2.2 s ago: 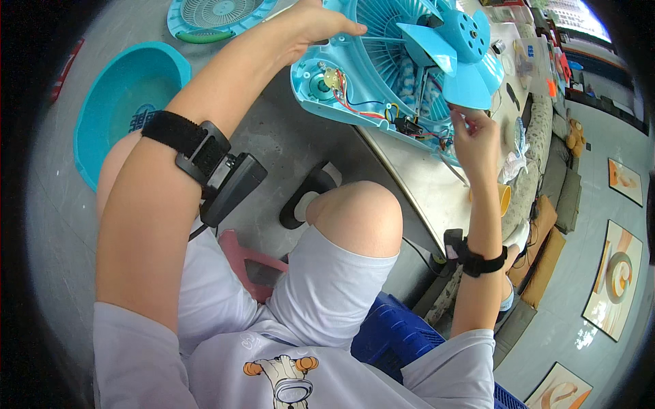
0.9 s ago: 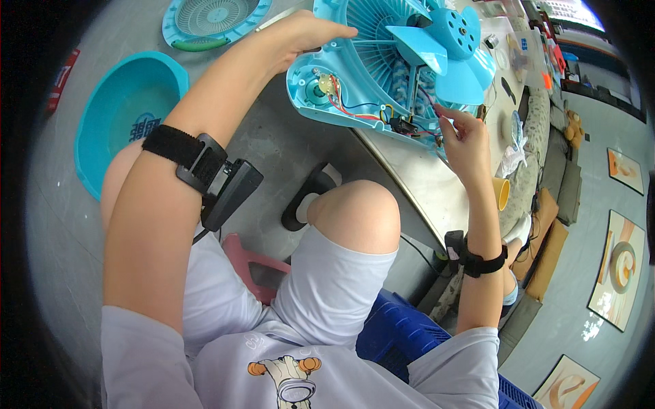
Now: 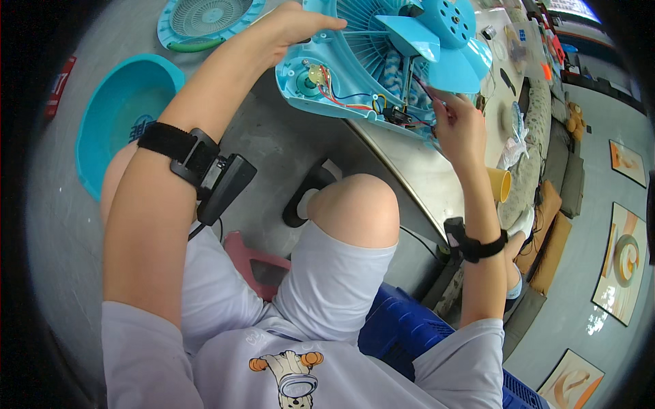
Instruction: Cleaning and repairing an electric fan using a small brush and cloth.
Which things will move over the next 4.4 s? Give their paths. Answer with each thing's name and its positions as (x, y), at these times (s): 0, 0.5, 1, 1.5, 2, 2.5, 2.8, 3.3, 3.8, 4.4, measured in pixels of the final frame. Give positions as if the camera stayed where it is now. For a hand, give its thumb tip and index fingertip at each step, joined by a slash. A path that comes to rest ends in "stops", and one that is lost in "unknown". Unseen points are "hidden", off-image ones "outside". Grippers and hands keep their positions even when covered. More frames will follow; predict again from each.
pink toothbrush: (428, 93) (432, 88) (443, 96) (427, 87) (442, 95) (435, 86) (430, 95) (419, 91) (428, 93) (426, 84)
right hand: (440, 100)/(433, 91) (441, 97)/(437, 93) (442, 92)/(446, 89) (438, 102)/(438, 98) (453, 103)/(448, 94) (447, 94)/(446, 85) (452, 109)/(447, 99) (430, 102)/(425, 92) (445, 104)/(443, 100) (443, 96)/(440, 87)

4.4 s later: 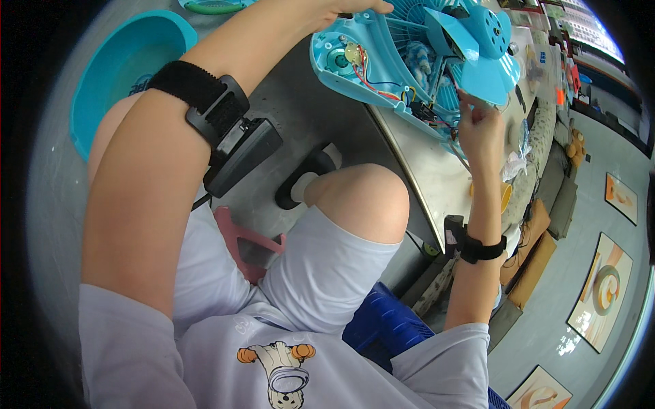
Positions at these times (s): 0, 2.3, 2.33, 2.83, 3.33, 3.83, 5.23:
pink toothbrush: (457, 89) (458, 186) (458, 185) (451, 205) stops
right hand: (468, 103)/(465, 94) (453, 194)/(459, 188) (451, 191)/(458, 185) (444, 87)/(439, 73) (446, 94)/(446, 68) (444, 83)/(436, 67) (447, 81)/(437, 70)

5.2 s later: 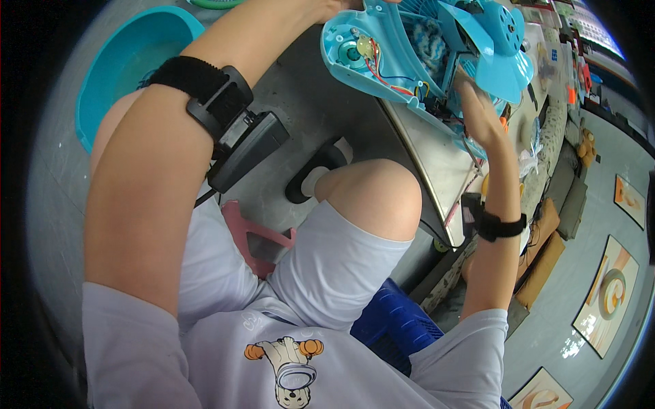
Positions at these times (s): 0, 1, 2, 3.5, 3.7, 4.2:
blue striped cloth: (430, 46) (432, 47) (445, 60) (445, 59) (443, 60) (445, 77)
right hand: (460, 75)/(449, 64) (456, 67)/(454, 64) (456, 89)/(455, 69) (447, 61)/(448, 76) (451, 76)/(452, 79) (454, 91)/(458, 86)

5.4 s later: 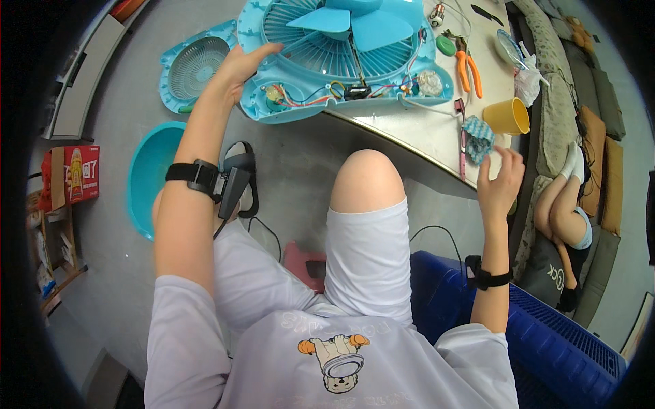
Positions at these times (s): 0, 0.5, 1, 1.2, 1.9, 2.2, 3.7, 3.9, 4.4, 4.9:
turquoise electric fan: (343, 46) (343, 44) (343, 49) (343, 53) (349, 67) (352, 68) (343, 52) (342, 54) (342, 53) (344, 47)
pink toothbrush: (462, 141) (485, 135) (415, 71) (394, 70) (402, 75) (405, 68) (392, 74) (387, 62) (427, 63) (471, 119)
right hand: (487, 153)/(499, 144) (489, 166)/(492, 160) (432, 78)/(441, 82) (421, 79)/(433, 81) (426, 78)/(436, 80) (433, 61)/(438, 57) (434, 73)/(426, 70) (425, 64)/(414, 60) (453, 74)/(456, 74) (483, 139)/(485, 133)

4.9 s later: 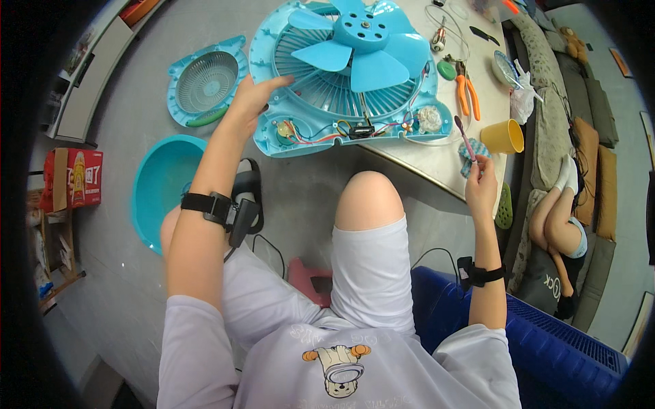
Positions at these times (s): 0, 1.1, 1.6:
pink toothbrush: (467, 143) (460, 158) hidden
blue striped cloth: (471, 156) (495, 163) (468, 164)
right hand: (477, 162)/(479, 156) (525, 154)/(516, 149) (481, 120)/(481, 111)

